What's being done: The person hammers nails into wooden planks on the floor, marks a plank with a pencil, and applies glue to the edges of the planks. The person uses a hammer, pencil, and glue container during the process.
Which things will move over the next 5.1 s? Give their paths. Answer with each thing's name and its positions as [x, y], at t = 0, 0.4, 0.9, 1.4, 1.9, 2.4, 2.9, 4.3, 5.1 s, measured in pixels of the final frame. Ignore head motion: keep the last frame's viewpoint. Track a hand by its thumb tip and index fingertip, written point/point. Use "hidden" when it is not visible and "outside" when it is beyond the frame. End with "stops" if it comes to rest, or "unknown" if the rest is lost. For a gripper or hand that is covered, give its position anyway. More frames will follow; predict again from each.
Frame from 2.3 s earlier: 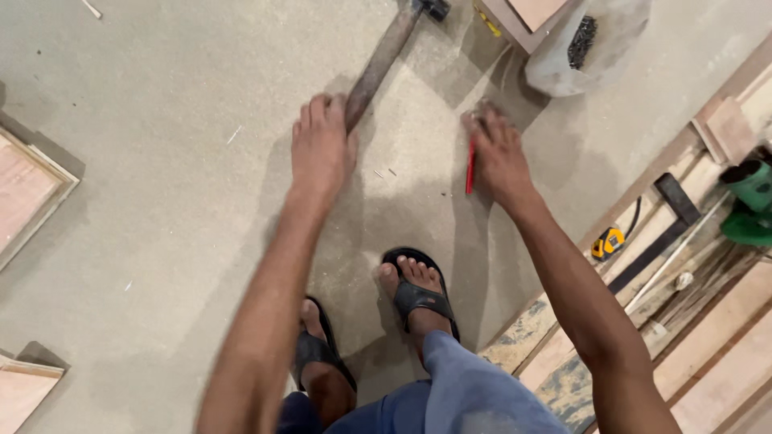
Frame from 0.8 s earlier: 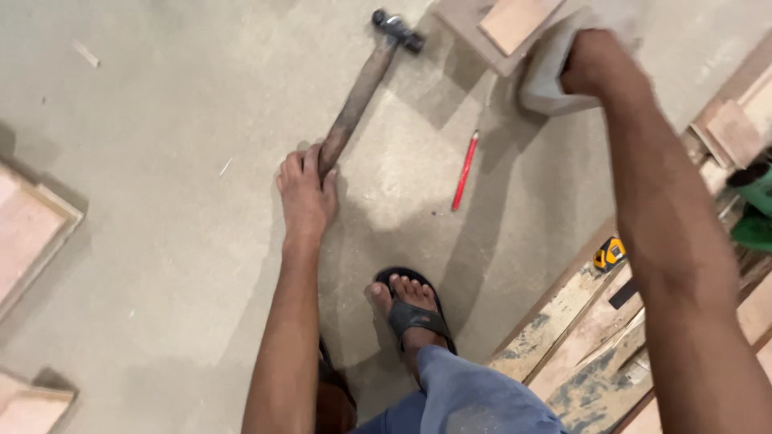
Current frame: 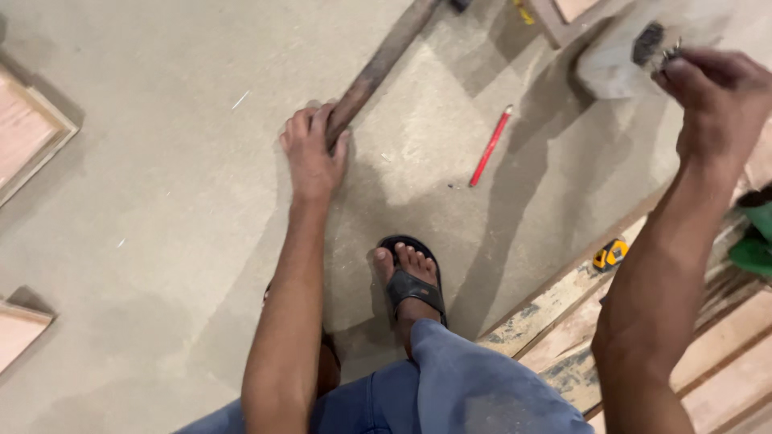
ball-peen hammer: [384, 60] [385, 59] [386, 57] [412, 47] outside outside outside outside outside
bunch of small nails: [667, 57] [433, 145] [416, 148] stops
plywood plank with black lettering and stains: hidden hidden hidden hidden hidden outside outside [205, 141] [210, 130]
left hand: [345, 135]/[331, 104] [347, 135]/[332, 104] [344, 136]/[328, 107] [365, 122]/[354, 91] outside outside outside [128, 267]/[63, 253] [136, 250]/[64, 242]
right hand: [671, 66]/[678, 53] [444, 150]/[440, 142] [545, 17]/[527, 16] outside outside outside outside [288, 108]/[234, 69] outside

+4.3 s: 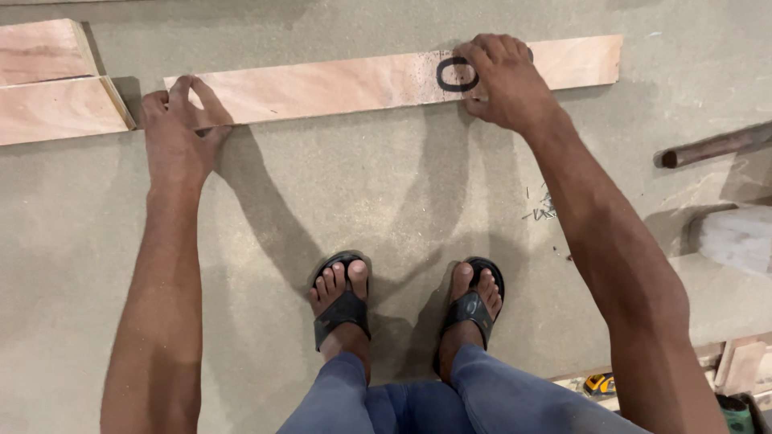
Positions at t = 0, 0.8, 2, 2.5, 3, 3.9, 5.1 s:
plywood plank with black lettering and stains: [392, 81] [406, 76] [407, 77] [406, 90] [411, 65] [410, 72] hidden
plain plywood plank: hidden hidden hidden hidden [409, 77] [409, 82] outside
left hand: [228, 133]/[187, 79] [251, 124]/[196, 71] [234, 127]/[198, 68] [225, 133]/[193, 97] [207, 88]/[185, 84] [214, 93]/[179, 84] outside
right hand: [470, 104]/[463, 46] [596, 66]/[635, 33] [599, 82]/[618, 55] [607, 95]/[622, 69] [630, 60]/[635, 47] [625, 64]/[643, 43] [479, 46]/outside

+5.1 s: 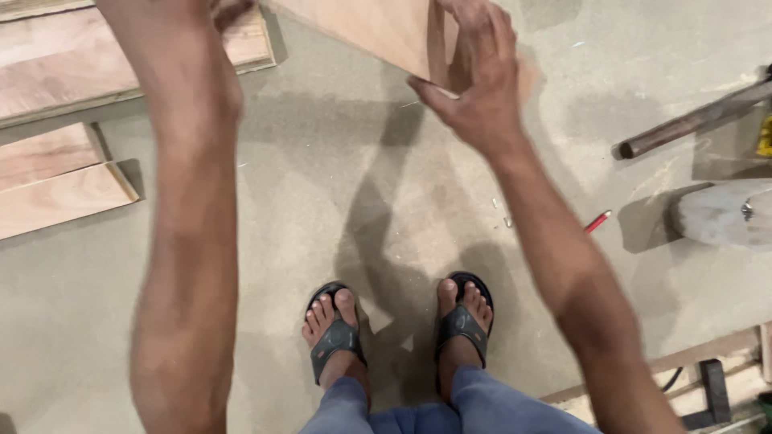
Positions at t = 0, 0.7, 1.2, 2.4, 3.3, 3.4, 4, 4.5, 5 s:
ball-peen hammer: [712, 116] [712, 116] [712, 116] [654, 170] [596, 181] [596, 180] [596, 178] [596, 174] [595, 143]
plain plywood plank: [368, 27] [357, 100] [370, 127] [384, 151] stops
left hand: outside [331, 133]/[335, 147] [283, 182]/[274, 128] [513, 209]/[518, 203] [517, 208]/[515, 207] [517, 211]/[518, 206] [527, 105]/[528, 102] [529, 107]/[527, 105] [527, 114]/[528, 103]
right hand: [403, 86]/outside [454, 108]/[442, 52] [464, 132]/[453, 77] [603, 190]/[619, 181] [575, 191]/[594, 185] [573, 191]/[592, 187] [572, 199]/[589, 193] [572, 203]/[593, 193] [566, 188]/[592, 141]

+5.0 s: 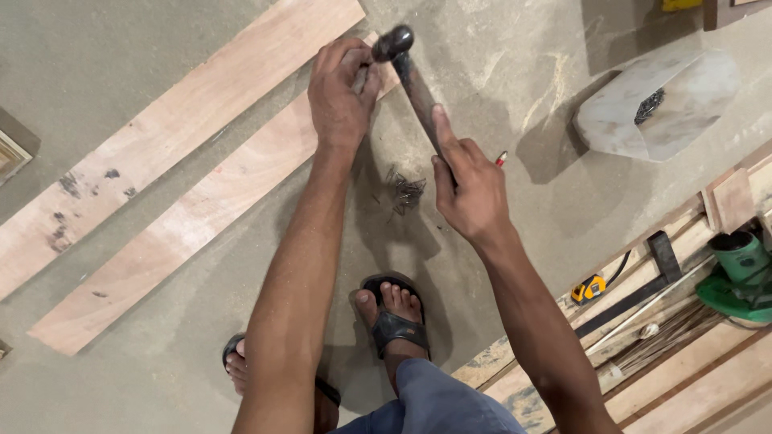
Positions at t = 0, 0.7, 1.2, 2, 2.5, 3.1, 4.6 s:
ball-peen hammer: [432, 121] [447, 111] [455, 116] [508, 164] [447, 178] [387, 186] [372, 176]
left hand: [374, 68]/[368, 55] [338, 69]/[344, 42] [336, 134]/[301, 82] [425, 176]/[424, 170] [391, 151]/[386, 145] [314, 111]/[308, 109] [311, 134]/[285, 102]
right hand: [437, 160]/[438, 104] [447, 146]/[467, 103] [450, 145]/[480, 109] [494, 173]/[543, 124] [442, 183]/[477, 133] [397, 184]/[402, 135] [395, 178]/[386, 136]

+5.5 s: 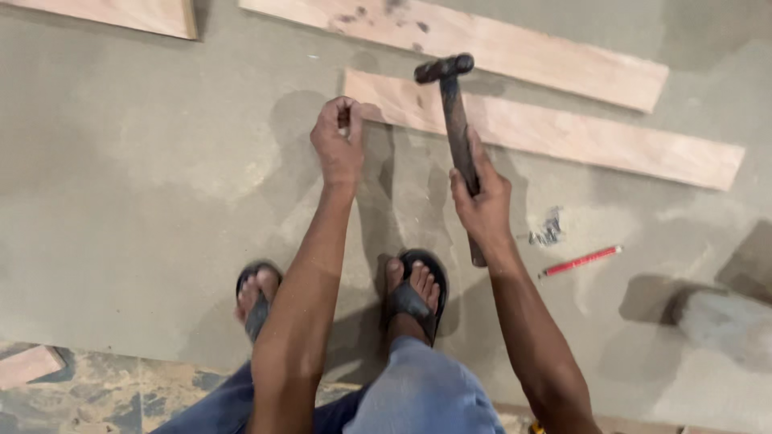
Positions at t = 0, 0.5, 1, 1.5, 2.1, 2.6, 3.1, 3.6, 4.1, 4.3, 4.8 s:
ball-peen hammer: [461, 151] [432, 144] [409, 138] [403, 138] [551, 207] [617, 224] [592, 222] [525, 193] [483, 185] [474, 185] [472, 167]
left hand: [357, 112]/[353, 107] [352, 96]/[346, 87] [360, 101]/[354, 91] [359, 99]/[353, 91] [394, 129]/[380, 94] [543, 211]/[543, 206] [527, 216]/[543, 200] [435, 124]/[432, 120] [419, 107]/[417, 102] [420, 105]/[418, 101] [427, 109]/[420, 104]
right hand: [453, 169]/[473, 125] [431, 169]/[442, 123] [415, 170]/[414, 128] [413, 171]/[407, 125] [535, 228]/[590, 202] [596, 236]/[632, 220] [573, 230]/[610, 214] [510, 207]/[536, 182] [471, 202]/[494, 174] [465, 202]/[488, 175] [465, 197]/[484, 155]

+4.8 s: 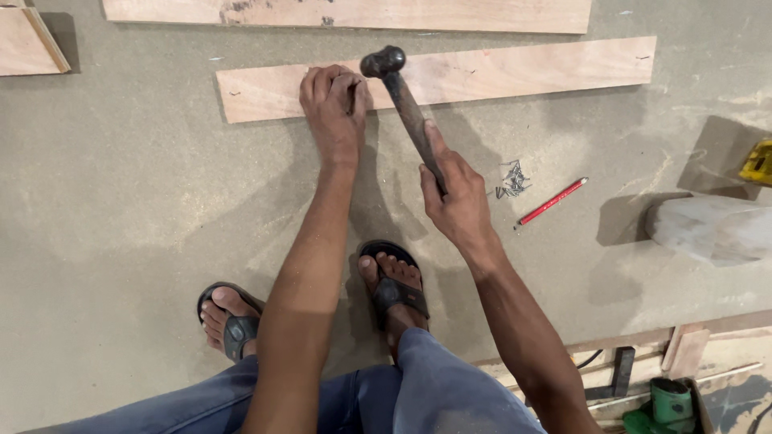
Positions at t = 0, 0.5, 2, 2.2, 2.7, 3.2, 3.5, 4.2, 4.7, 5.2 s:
ball-peen hammer: [422, 139] [439, 129] [606, 156] [606, 156] [607, 142] [603, 130] [701, 117] [637, 204] [640, 214] [640, 214]
yellow glue container with wooden cover: [759, 163] [759, 163] [759, 163] [759, 163] [759, 163] [759, 163] [759, 163] [759, 163] [759, 163] outside
left hand: [361, 86]/[353, 82] [343, 91]/[331, 61] [541, 73]/[539, 65] [550, 65]/[549, 61] [542, 76]/[543, 65] [547, 74]/[546, 66] [518, 65]/[551, 45] [504, 119]/[526, 100] [516, 147]/[530, 137] [495, 128]/[508, 115]
right hand: [423, 171]/[430, 124] [437, 170]/[462, 138] [558, 177]/[600, 153] [557, 180]/[600, 154] [558, 172]/[599, 143] [556, 159]/[587, 126] [604, 169]/[672, 149] [592, 214]/[630, 203] [681, 178]/[729, 189] outside

